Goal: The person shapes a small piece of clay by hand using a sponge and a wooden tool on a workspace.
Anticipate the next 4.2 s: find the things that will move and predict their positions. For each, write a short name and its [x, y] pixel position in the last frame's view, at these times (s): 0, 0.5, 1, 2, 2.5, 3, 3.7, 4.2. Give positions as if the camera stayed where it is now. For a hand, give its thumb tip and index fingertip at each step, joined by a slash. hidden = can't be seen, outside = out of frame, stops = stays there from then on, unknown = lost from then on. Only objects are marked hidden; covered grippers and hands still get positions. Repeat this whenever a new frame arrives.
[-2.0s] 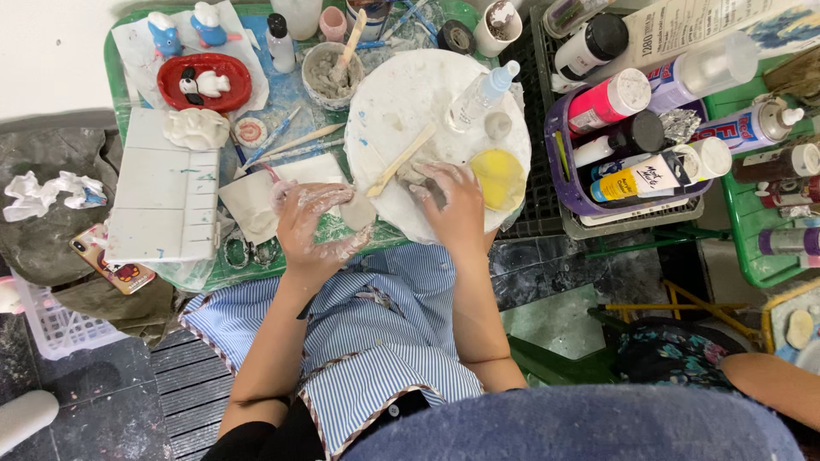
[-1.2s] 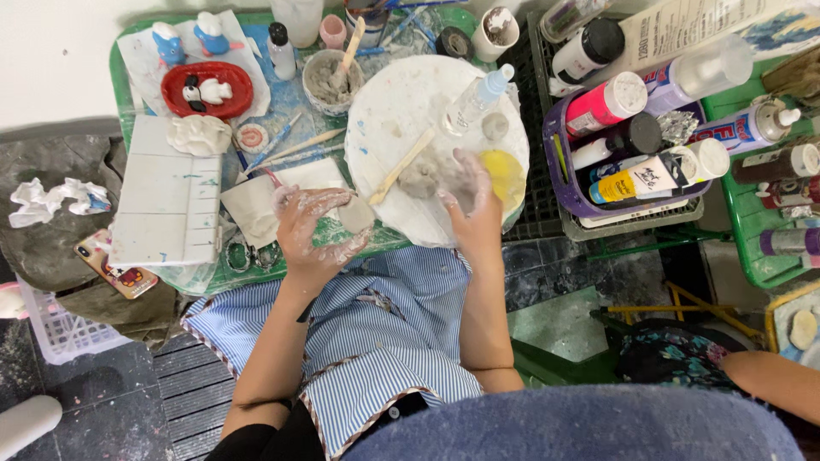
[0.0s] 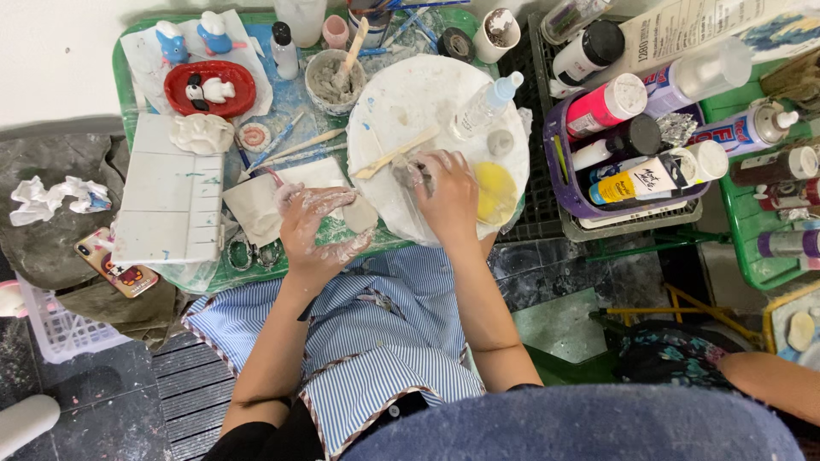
small cylindrical clay piece: [359, 215] [355, 217] [355, 218] [375, 224] [382, 226] stops
left hand: [372, 231]/[346, 200] [370, 232]/[344, 200] [373, 235]/[345, 202] [384, 240]/[370, 207] [389, 242]/[376, 209] [394, 244]/[382, 213] stops
right hand: [414, 174]/[418, 161] [448, 186]/[458, 183] [444, 196]/[451, 187] [436, 213]/[439, 204] [418, 224]/[422, 200] [403, 222]/[414, 212] [406, 233]/[418, 217] [425, 199]/[429, 179]

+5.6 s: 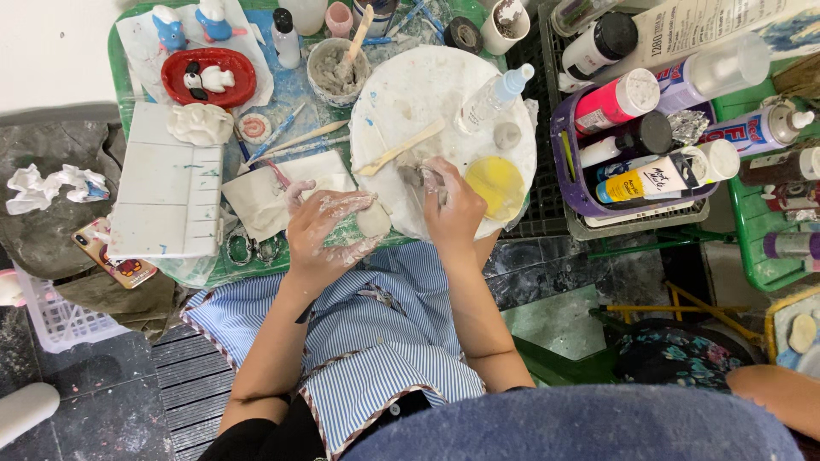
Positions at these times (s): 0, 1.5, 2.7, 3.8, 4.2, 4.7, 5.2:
left hand: [383, 237]/[365, 202] [390, 241]/[372, 207] [392, 242]/[382, 210] [382, 230]/[376, 212] [396, 247]/[377, 207] [399, 248]/[378, 206] [400, 256]/[378, 207]
right hand: [430, 176]/[435, 159] [397, 241]/[404, 223] [393, 246]/[407, 229] [403, 242]/[425, 210] [405, 251]/[409, 229] [404, 250]/[412, 225] [403, 244]/[405, 220]

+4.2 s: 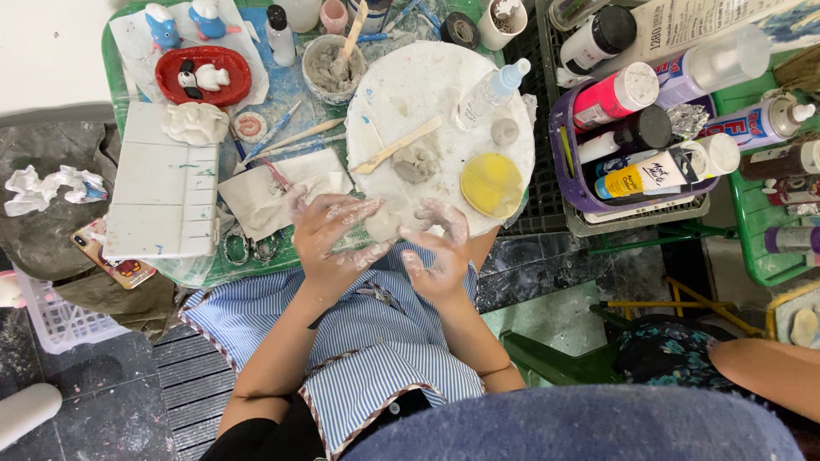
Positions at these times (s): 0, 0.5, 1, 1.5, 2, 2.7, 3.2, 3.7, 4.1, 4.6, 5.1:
small cylindrical clay piece: [382, 224] [381, 226] [380, 228] [385, 230] [398, 222] [400, 219] [399, 215] [397, 210] [392, 210] [392, 220] [387, 222]
left hand: [394, 246]/[374, 206] [397, 247]/[376, 204] [397, 255]/[376, 206] [401, 256]/[383, 205] [408, 246]/[388, 207] [394, 227]/[394, 207] [395, 226]/[391, 202] [395, 212]/[392, 198] [402, 232]/[386, 194] [406, 244]/[393, 200] [401, 248]/[387, 201]
right hand: [402, 250]/[406, 228] [402, 249]/[410, 224] [401, 243]/[403, 219] [401, 241]/[409, 224] [410, 238]/[426, 214] [401, 246]/[455, 198] [398, 243]/[455, 200] [395, 243]/[458, 197] [439, 213]/[448, 203] [408, 241]/[408, 212] [440, 201]/[446, 195]

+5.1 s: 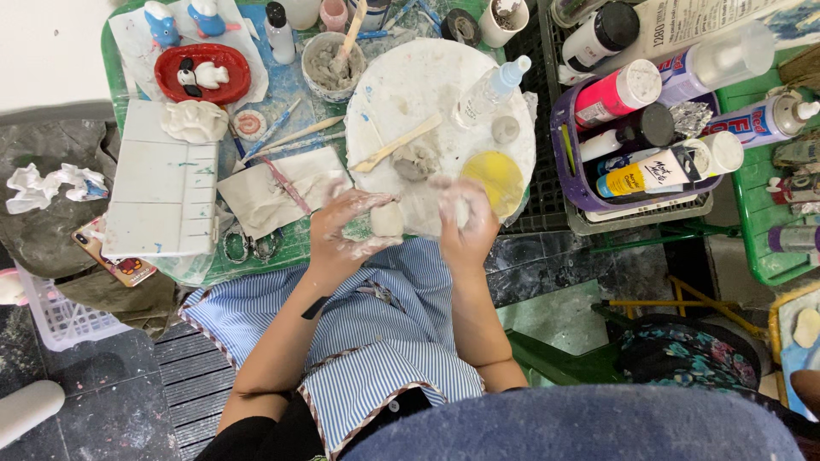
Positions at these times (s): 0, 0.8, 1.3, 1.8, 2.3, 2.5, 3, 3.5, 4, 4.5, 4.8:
small cylindrical clay piece: [386, 220] [395, 233] [399, 241] [400, 240] [400, 234] [397, 228] [399, 227] [384, 219] [386, 223] [386, 223] [383, 213]
left hand: [400, 246]/[386, 199] [399, 259]/[403, 213] [402, 266]/[407, 220] [403, 266]/[402, 220] [403, 252]/[397, 218] [400, 236]/[384, 212] [401, 240]/[386, 211] [395, 241]/[368, 196] [390, 247]/[373, 185] [389, 244]/[378, 187] [396, 234]/[366, 182]
right hand: [439, 199]/[446, 193] [403, 246]/[413, 185] [421, 224]/[415, 187] [415, 233]/[425, 176] [417, 232]/[415, 207] [407, 237]/[416, 212] [411, 234]/[424, 228] [406, 172]/[413, 151] [400, 239]/[407, 203] [440, 187]/[443, 179] [423, 165]/[426, 152]

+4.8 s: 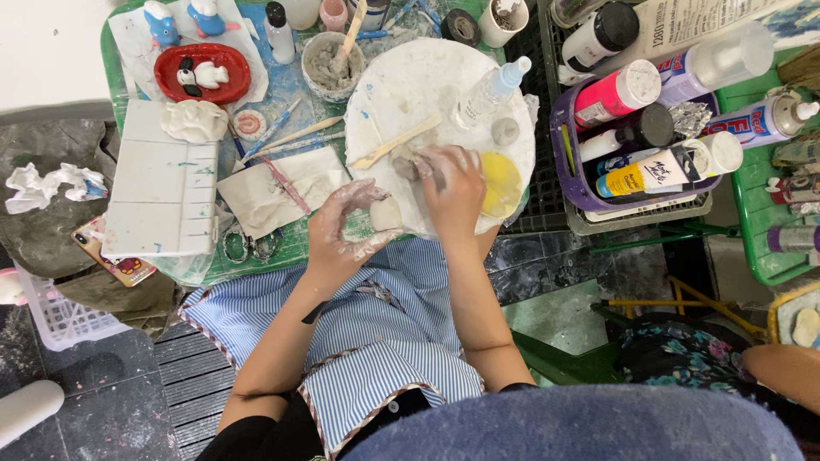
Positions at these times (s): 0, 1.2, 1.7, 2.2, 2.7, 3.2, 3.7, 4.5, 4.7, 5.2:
small cylindrical clay piece: [384, 214] [390, 215] [389, 210] [398, 216] [398, 209] [400, 198] [413, 198] [420, 201] stops
left hand: [397, 235]/[367, 182] [397, 237]/[379, 198] [394, 234]/[378, 196] [402, 240]/[387, 203] [401, 233]/[385, 197] [399, 219]/[378, 172] [404, 218]/[393, 182] [414, 220]/[412, 189] [408, 223]/[412, 184] [420, 218]/[422, 184]
right hand: [424, 166]/[427, 153] [406, 229]/[417, 204] [409, 232]/[419, 206] [422, 217]/[420, 211] [410, 223]/[418, 209] [436, 209]/[444, 189] [416, 213]/[431, 187] [426, 225]/[438, 201] [427, 225]/[441, 196] [430, 211]/[434, 192]

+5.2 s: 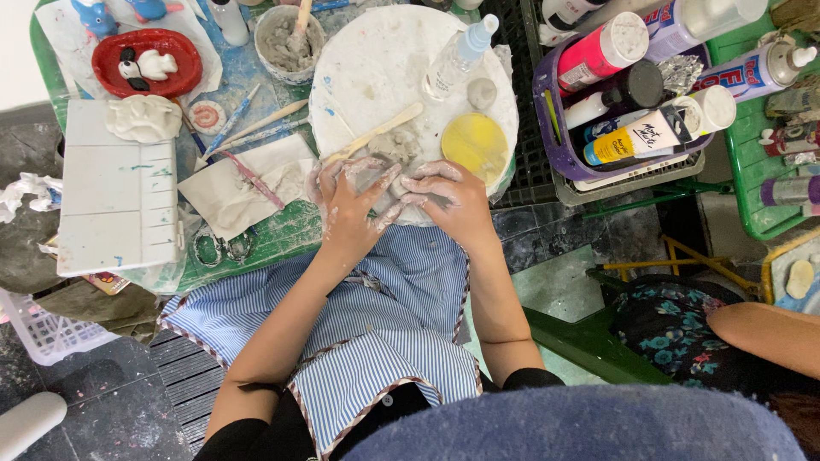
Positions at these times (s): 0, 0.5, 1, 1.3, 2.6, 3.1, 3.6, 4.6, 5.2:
small cylindrical clay piece: [398, 187] [397, 184] [389, 181] [387, 179] [389, 178] [382, 178] stops
rough grey clay lump: [395, 145] [395, 145] [395, 145] [395, 145] [395, 145] [385, 146] [383, 140] [409, 121] [444, 124]
flat wooden sculpting tool: [378, 129] [378, 129] [378, 129] [378, 129] [378, 129] [378, 129] [374, 119] [365, 97] [358, 98]
left hand: [399, 207]/[396, 171] [397, 206]/[397, 165] [379, 204]/[376, 170] [380, 198]/[380, 167] [381, 199]/[374, 157] [356, 177]/[357, 142] [364, 150]/[369, 131] [344, 136]/[330, 97] [377, 195]/[373, 151]
right hand: [408, 199]/[409, 179] [407, 195]/[409, 176] [395, 195]/[399, 171] [399, 188]/[400, 172] [414, 188]/[412, 167] [393, 162]/[390, 137] [397, 147]/[388, 129] [422, 114]/[415, 92] [494, 95]/[454, 128]

